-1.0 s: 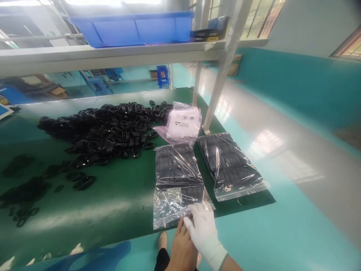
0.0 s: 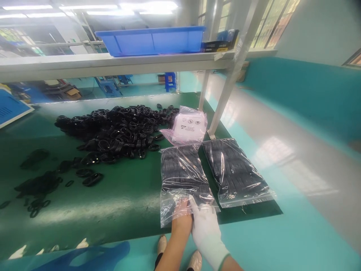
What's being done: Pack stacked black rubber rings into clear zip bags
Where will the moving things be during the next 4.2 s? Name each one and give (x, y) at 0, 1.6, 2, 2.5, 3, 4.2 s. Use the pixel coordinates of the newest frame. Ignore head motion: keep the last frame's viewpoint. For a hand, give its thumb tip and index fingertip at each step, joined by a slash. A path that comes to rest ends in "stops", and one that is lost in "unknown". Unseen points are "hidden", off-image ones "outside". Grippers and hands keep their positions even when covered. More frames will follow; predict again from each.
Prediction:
clear zip bag of black rings: (185, 183) (185, 180) (184, 179) (190, 189) stops
stack of black rubber rings: hidden hidden hidden hidden (97, 192) (107, 194)
small bundle of black rubber rings: (93, 179) (93, 179) (93, 179) (93, 179) (93, 179) (113, 195)
right hand: (199, 219)/(191, 197) (204, 223)/(188, 204) (201, 221)/(189, 199) unknown

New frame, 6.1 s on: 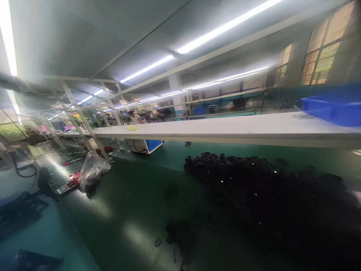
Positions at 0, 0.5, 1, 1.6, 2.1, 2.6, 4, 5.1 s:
small bundle of black rubber rings: (201, 211) (201, 211) (201, 211) (201, 211) (201, 211) (201, 211) outside hidden
left hand: (252, 270)/(249, 263) outside outside (242, 258)/(252, 261) outside outside outside/(251, 270) outside

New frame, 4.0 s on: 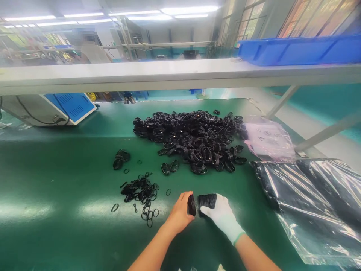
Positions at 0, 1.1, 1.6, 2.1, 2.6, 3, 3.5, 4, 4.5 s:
left hand: (192, 217)/(193, 193) (196, 213)/(194, 194) (200, 202)/(197, 203) (200, 202)/(195, 205) (199, 202)/(195, 205) (193, 202)/(195, 200) (191, 199)/(199, 194) (198, 219)/(198, 193) (189, 208)/(189, 196)

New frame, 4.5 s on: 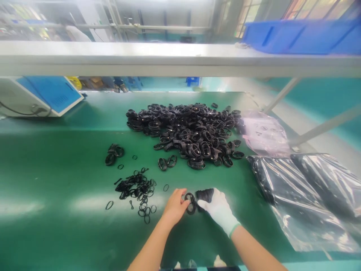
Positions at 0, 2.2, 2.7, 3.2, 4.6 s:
clear zip bag of black rings: (290, 199) (290, 199) (290, 199) (290, 199) (312, 194)
stack of black rubber rings: (205, 198) hidden (201, 204) (201, 196) (314, 248)

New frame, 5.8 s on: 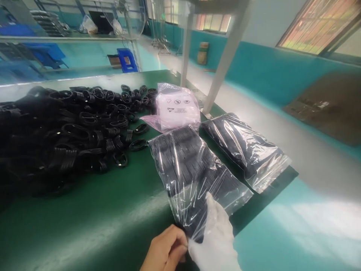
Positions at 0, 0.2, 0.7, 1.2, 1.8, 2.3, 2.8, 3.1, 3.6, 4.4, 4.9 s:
clear zip bag of black rings: (195, 179) (193, 179) (193, 182) (190, 182) (188, 182) (188, 175) (190, 182) stops
stack of black rubber rings: (199, 220) (199, 223) (197, 229) (193, 223) (182, 224) hidden hidden hidden hidden hidden hidden
right hand: (193, 228)/(211, 194) (194, 235)/(212, 196) (199, 249)/(212, 204) (193, 232)/(206, 203) (186, 226)/(198, 210) (208, 230)/(205, 216) (212, 232)/(211, 216) (230, 228)/(223, 213) (234, 235)/(221, 214) (231, 236)/(221, 219) (233, 255)/(215, 243)

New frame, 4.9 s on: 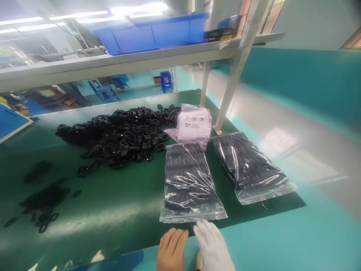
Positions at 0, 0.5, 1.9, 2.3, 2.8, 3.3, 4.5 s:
left hand: (178, 245)/(188, 232) (180, 233)/(185, 219) (165, 213)/(165, 216) (159, 218)/(161, 226) (158, 219)/(160, 226) (165, 188)/(162, 190) (159, 213)/(159, 222)
right hand: (208, 239)/(196, 225) (197, 222)/(193, 210) (180, 217)/(181, 206) (176, 224)/(172, 211) (171, 220)/(165, 209) (171, 224)/(164, 203) (176, 220)/(173, 207)

